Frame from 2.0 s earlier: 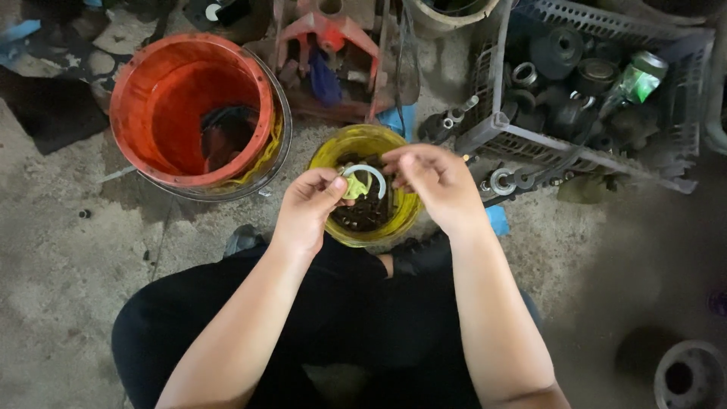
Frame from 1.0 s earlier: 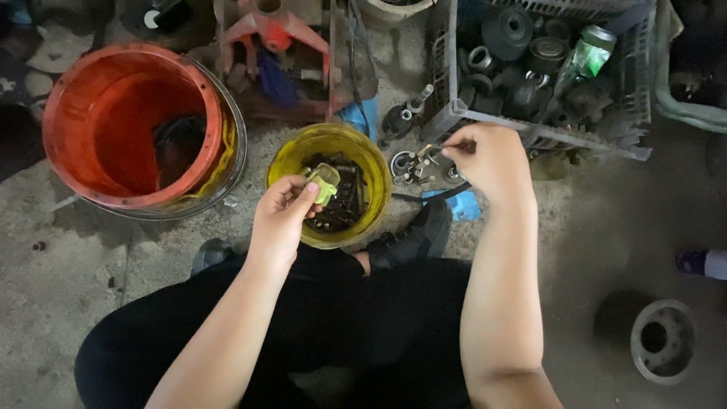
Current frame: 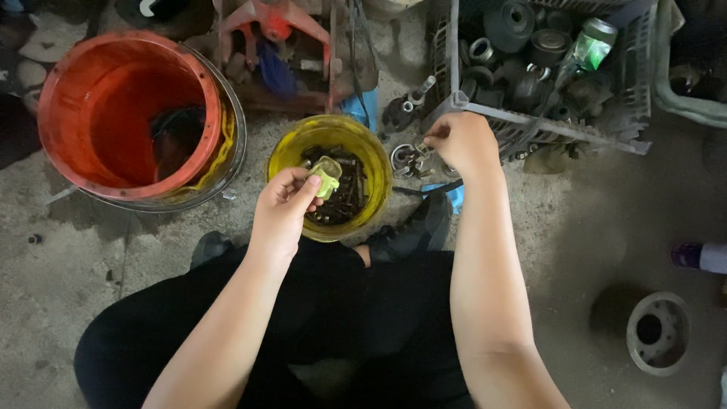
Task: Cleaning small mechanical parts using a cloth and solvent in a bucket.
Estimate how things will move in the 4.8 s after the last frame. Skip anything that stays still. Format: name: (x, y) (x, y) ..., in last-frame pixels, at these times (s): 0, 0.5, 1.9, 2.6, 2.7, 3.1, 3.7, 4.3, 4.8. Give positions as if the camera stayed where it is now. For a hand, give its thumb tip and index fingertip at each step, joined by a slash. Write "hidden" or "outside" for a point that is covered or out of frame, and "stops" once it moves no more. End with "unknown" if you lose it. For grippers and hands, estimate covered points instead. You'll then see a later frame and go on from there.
right hand: (427, 143)/(432, 136) (426, 143)/(431, 137) (427, 150)/(434, 146) (426, 153)/(434, 148) (426, 154)/(433, 150) (426, 154)/(431, 149) (429, 153)/(432, 148) (439, 153)/(431, 144) (441, 152)/(440, 144)

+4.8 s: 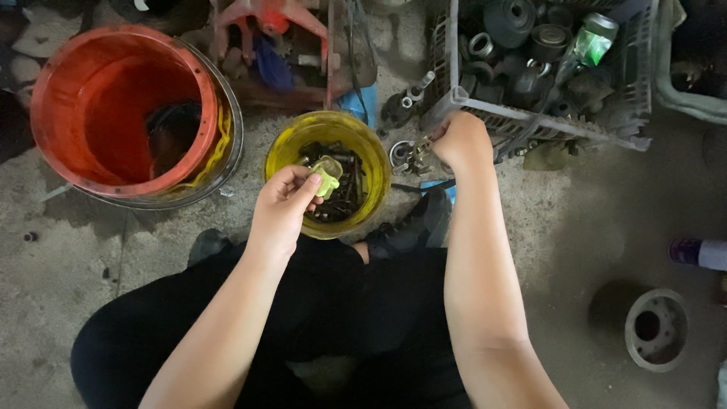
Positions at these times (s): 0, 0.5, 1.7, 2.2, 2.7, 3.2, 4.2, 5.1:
yellow-green cleaning cloth: (326, 177) (326, 177) (323, 171) (289, 159) (290, 177) (289, 178) (314, 189) (309, 167)
left hand: (317, 176)/(318, 179) (317, 177)/(320, 178) (313, 176)/(316, 176) (275, 178)/(275, 166) (262, 188)/(272, 173) (291, 180)/(277, 155) (284, 184)/(282, 171) (284, 175)/(281, 171)
right hand: (440, 149)/(440, 140) (442, 147)/(439, 139) (404, 145)/(418, 150) (308, 224)/(308, 186) (319, 203)/(325, 166) (318, 193)/(315, 180) (324, 189)/(311, 189) (330, 173)/(334, 167)

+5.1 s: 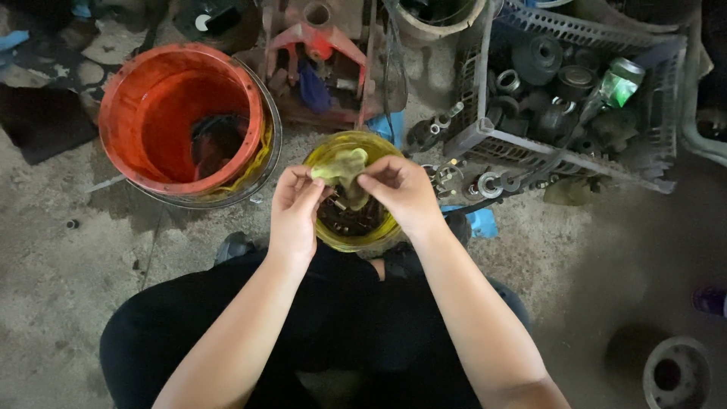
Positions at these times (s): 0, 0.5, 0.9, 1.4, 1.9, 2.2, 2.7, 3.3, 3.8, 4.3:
yellow-green cleaning cloth: (343, 174) (357, 191) (361, 185) (390, 149) (342, 209) (342, 218) (349, 204) (375, 178) (367, 175) (360, 166)
dark metal bolt: hidden hidden hidden hidden hidden hidden hidden (369, 165) (358, 162) (355, 151)
left hand: (320, 179)/(317, 175) (327, 188)/(324, 177) (317, 173)/(318, 165) (283, 169)/(283, 169) (288, 170)/(288, 170) (290, 170)/(290, 169) (291, 170)/(291, 170) (338, 180)/(356, 171) (330, 185)/(337, 171) (335, 186)/(338, 171)
right hand: (362, 182)/(365, 176) (394, 151)/(377, 159) (383, 175)/(369, 160) (392, 164)/(399, 144) (365, 223)/(361, 221) (363, 228)/(359, 227) (356, 217)/(361, 216) (409, 172)/(389, 167) (398, 164)/(379, 158) (387, 170)/(371, 152)

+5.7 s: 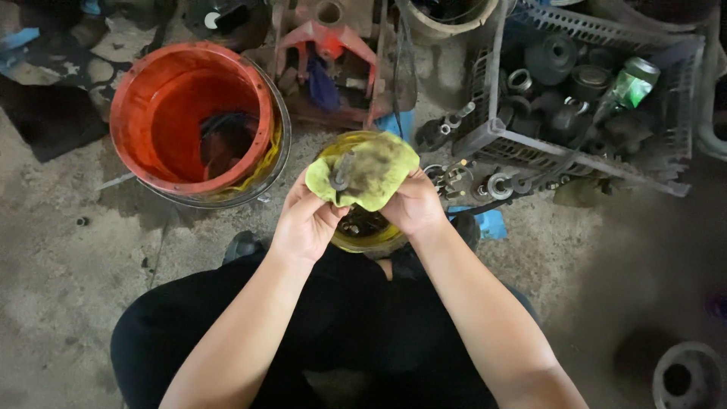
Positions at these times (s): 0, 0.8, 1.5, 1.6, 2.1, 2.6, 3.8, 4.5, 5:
yellow-green cleaning cloth: (363, 172) (359, 179) (366, 196) (370, 197) (341, 169) (363, 167) (352, 198) (358, 202) (363, 186)
left hand: (327, 184)/(334, 160) (342, 189)/(343, 178) (351, 193)/(344, 189) (355, 196)/(348, 192) (314, 174)/(323, 174) (338, 187)/(333, 182) (336, 194)/(343, 197) (343, 195)/(347, 198) (338, 189)/(342, 194)
right hand: (383, 174)/(374, 148) (370, 184)/(372, 173) (366, 170)/(369, 177) (369, 168)/(370, 177) (382, 164)/(357, 167) (362, 180)/(359, 161) (364, 200)/(369, 194) (363, 205)/(371, 199) (374, 184)/(374, 180)

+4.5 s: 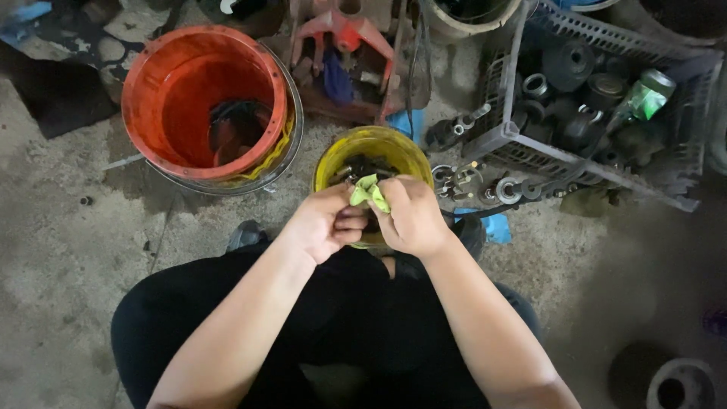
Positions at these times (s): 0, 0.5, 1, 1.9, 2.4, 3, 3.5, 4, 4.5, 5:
yellow-green cleaning cloth: (369, 193) (375, 177) (389, 178) (367, 193) (383, 167) (380, 175) (362, 175) (360, 170) (348, 179) (351, 183)
dark metal bolt: hidden hidden hidden hidden hidden (369, 167) (381, 171) (381, 176) (411, 180) (553, 189)
left hand: (354, 185)/(358, 189) (349, 179)/(353, 184) (373, 202)/(368, 200) (356, 190)/(354, 195) (352, 182)/(348, 177) (338, 175)/(342, 172) (348, 184)/(349, 180) (344, 179)/(351, 171) (336, 177)/(341, 177) (340, 183)/(344, 180)
right hand: (375, 196)/(383, 191) (388, 175)/(388, 172) (389, 180)/(383, 174) (379, 197)/(378, 186) (395, 166)/(386, 166) (416, 155)/(406, 142) (409, 169)/(410, 152) (404, 171)/(406, 164) (406, 179)/(413, 170) (527, 185)/(543, 173)

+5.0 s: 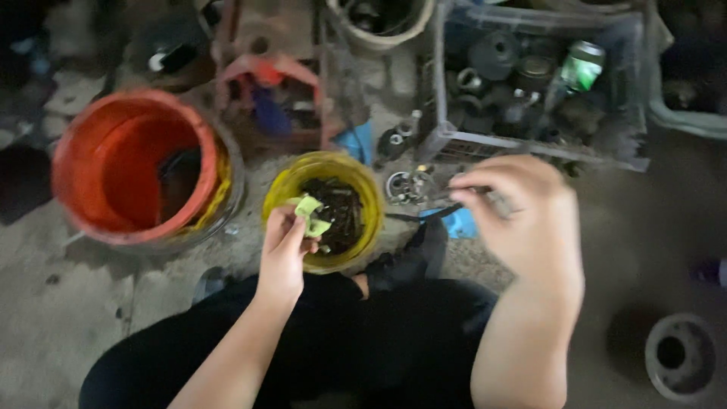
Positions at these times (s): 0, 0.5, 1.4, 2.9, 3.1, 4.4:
dark metal bolt: (477, 193) (583, 184) (511, 181) stops
left hand: (299, 219)/(303, 215) (291, 217)/(294, 213) stops
right hand: (455, 193)/(464, 180) (574, 185)/(587, 170) (507, 183)/(518, 176) (503, 187)/(507, 176) stops

